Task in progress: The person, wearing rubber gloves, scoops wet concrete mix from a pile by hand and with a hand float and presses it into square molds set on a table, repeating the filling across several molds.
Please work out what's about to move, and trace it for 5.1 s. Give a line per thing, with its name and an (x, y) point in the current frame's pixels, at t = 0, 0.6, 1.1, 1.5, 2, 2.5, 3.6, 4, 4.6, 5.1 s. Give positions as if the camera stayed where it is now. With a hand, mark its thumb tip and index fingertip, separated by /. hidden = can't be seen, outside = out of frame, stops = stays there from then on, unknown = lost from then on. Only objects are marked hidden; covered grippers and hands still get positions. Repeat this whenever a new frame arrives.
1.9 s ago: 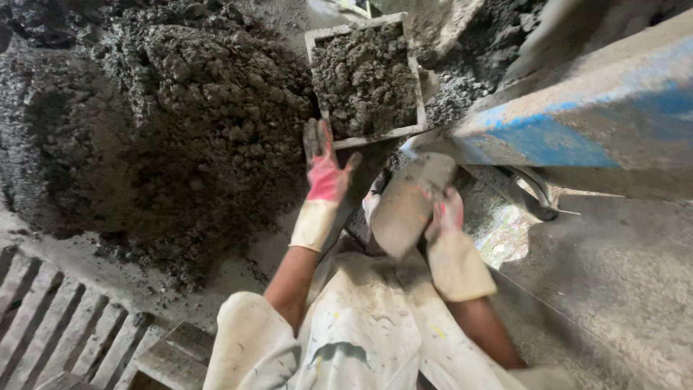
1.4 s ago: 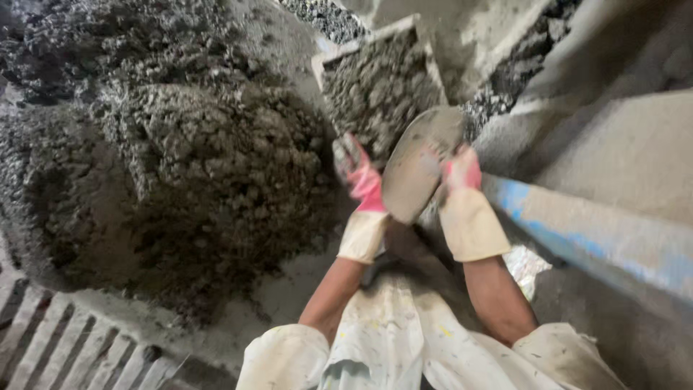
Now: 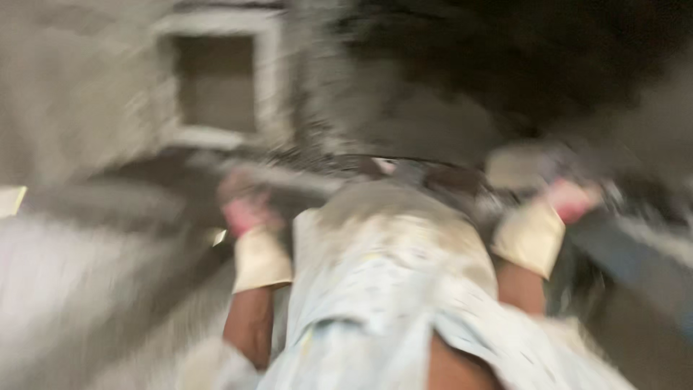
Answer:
rounded metal hand float: (531, 166) (548, 90) outside (665, 307) outside outside outside outside (625, 70) (577, 50)
square gray mold: (217, 81) (222, 99) (414, 122) (686, 162) outside stops
left hand: (239, 177)/(244, 164) (235, 145)/(227, 142) (356, 147)/(337, 121) (595, 143)/(616, 100) (584, 80)/(585, 59) outside outside (591, 14)/outside (576, 4)/outside outside
right hand: (585, 163)/(586, 164) (592, 79)/(597, 87) outside (670, 319)/(684, 334) outside outside outside outside (690, 7)/outside (594, 35)/(576, 20)

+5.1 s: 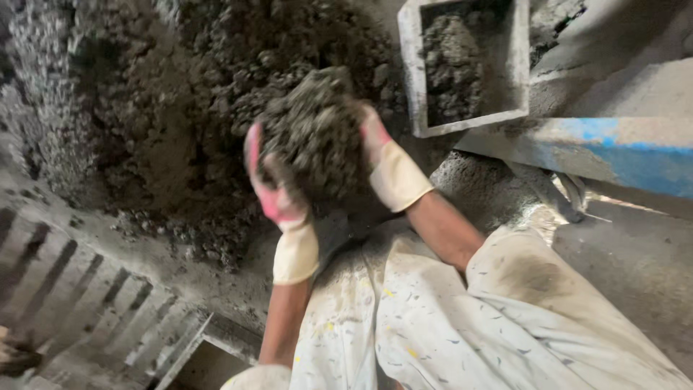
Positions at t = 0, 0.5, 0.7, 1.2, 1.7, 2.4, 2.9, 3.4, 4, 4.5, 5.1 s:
rounded metal hand float: (349, 114) (375, 126) (496, 90) (485, 29) (538, 33) (429, 41) (537, 130) (545, 178) (495, 174) (467, 121) outside
square gray mold: (466, 63) (466, 63) (466, 63) (466, 63) (466, 63) (466, 63) (466, 63) (466, 63) (466, 63) (448, 53) outside
left hand: (275, 161)/(257, 133) (303, 171)/(291, 144) (405, 100)/(398, 68) (500, 19)/outside (516, 19)/outside (447, 39)/(450, 29) (523, 34)/outside (529, 113)/(519, 63) (483, 62)/(458, 2) (423, 134)/(396, 107) outside
right hand: (344, 101)/(325, 103) (390, 123)/(369, 112) (503, 88)/(489, 68) (487, 38)/(491, 29) (534, 23)/(543, 26) (437, 59)/(443, 51) (556, 134)/(572, 127) (565, 175)/(572, 180) (526, 158)/(519, 150) (496, 99)/(496, 96) outside

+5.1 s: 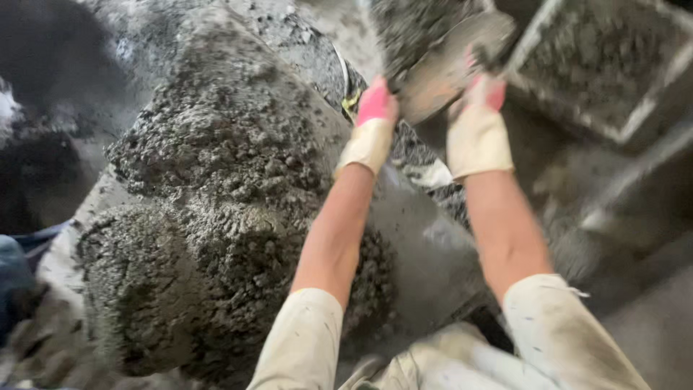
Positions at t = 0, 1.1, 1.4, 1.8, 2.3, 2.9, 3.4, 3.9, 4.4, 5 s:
rounded metal hand float: (455, 67) (447, 255) (428, 283) (333, 256) (513, 278) (379, 286) (358, 295) (356, 316) (478, 222) (357, 218)
square gray mold: outside outside outside outside (451, 265) (435, 231) stops
left hand: (396, 89)/(389, 76) outside outside outside (411, 285)/(398, 274) (273, 380)/(250, 372) (280, 363)/(260, 355) (293, 367)/(278, 349) (372, 297)/(360, 270) (266, 366)/(239, 358)
right hand: (470, 66)/(484, 49) (460, 243)/(463, 217) (437, 274)/(447, 250) (325, 236)/(325, 231) (534, 308)/(567, 286) (370, 281)/(374, 257) (338, 287)/(335, 273) (338, 299)/(338, 280) (469, 218)/(474, 190) (367, 195)/(359, 167)

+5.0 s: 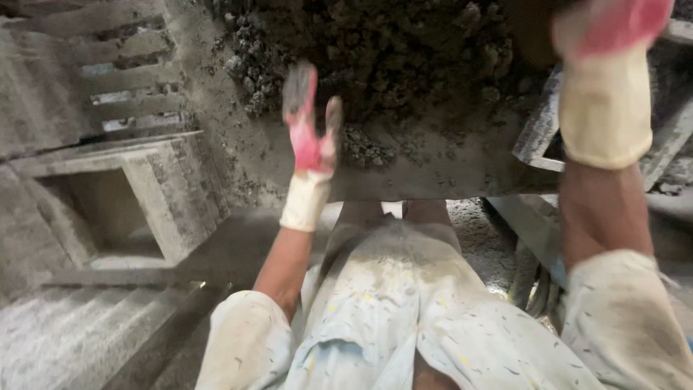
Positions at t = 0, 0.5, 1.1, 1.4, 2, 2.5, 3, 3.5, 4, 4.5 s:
rounded metal hand float: (547, 32) (526, 70) (501, 114) (662, 110) outside (652, 229) (469, 162) (410, 153) (671, 119) (608, 215)
left hand: (338, 105)/(313, 73) (401, 68)/(361, 14) (454, 92)/(466, 50) (652, 60)/(673, 34) outside (631, 158)/(662, 132) (341, 146)/(314, 117) (374, 125)/(384, 109) (636, 111)/(657, 70) (657, 101)/(687, 80)

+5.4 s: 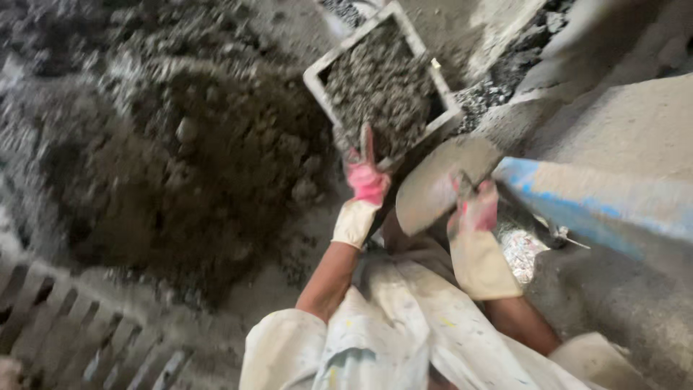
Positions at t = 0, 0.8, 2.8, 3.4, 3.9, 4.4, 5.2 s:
rounded metal hand float: (446, 182) (447, 144) (284, 289) (452, 192) (333, 35) (278, 28) (309, 131)
square gray mold: (381, 89) hidden hidden hidden outside hidden hidden
square gray mold: hidden hidden outside (406, 53) (398, 50) stops
left hand: (398, 164)/(363, 123) (328, 219)/(322, 204) outside (388, 123)/(383, 108) (265, 168)/(244, 151) (167, 43)/(145, 27) (244, 110)/(235, 97)
right hand: (456, 178)/(469, 166) (465, 129)/(467, 119) (259, 284)/(243, 264) (458, 174)/(454, 163) outside (237, 8)/outside (293, 113)/(270, 121)

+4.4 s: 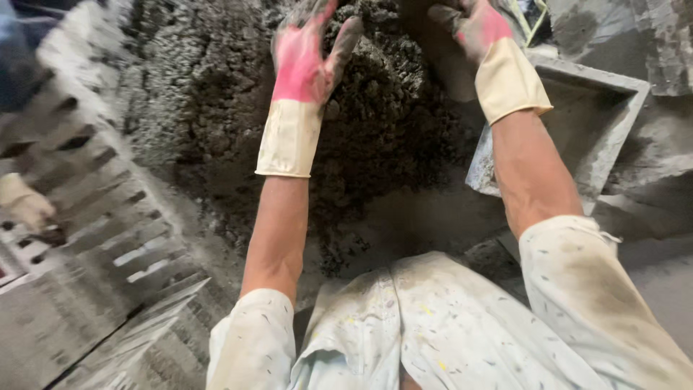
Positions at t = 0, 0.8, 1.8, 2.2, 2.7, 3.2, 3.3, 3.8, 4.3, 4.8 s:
rounded metal hand float: (449, 49) (415, 157) (579, 117) (623, 165) (422, 159) (386, 201) (436, 198) (596, 139) (591, 229) (541, 238)
left hand: (349, 24)/outside (386, 130)/(381, 109) (528, 141)/(533, 108) (540, 152)/(556, 119) (355, 224)/(321, 198) (382, 247)/(388, 216) (412, 242)/(419, 209) (553, 131)/(562, 96) (609, 126)/(628, 91) (577, 175)/(593, 118)
right hand: (425, 10)/(433, 0) (409, 132)/(383, 128) (597, 140)/(616, 129) (681, 189)/outside (401, 141)/(413, 111) (402, 197)/(388, 186) (450, 195)/(420, 187) (590, 148)/(610, 139) (595, 235)/(622, 241) (553, 226)/(575, 218)

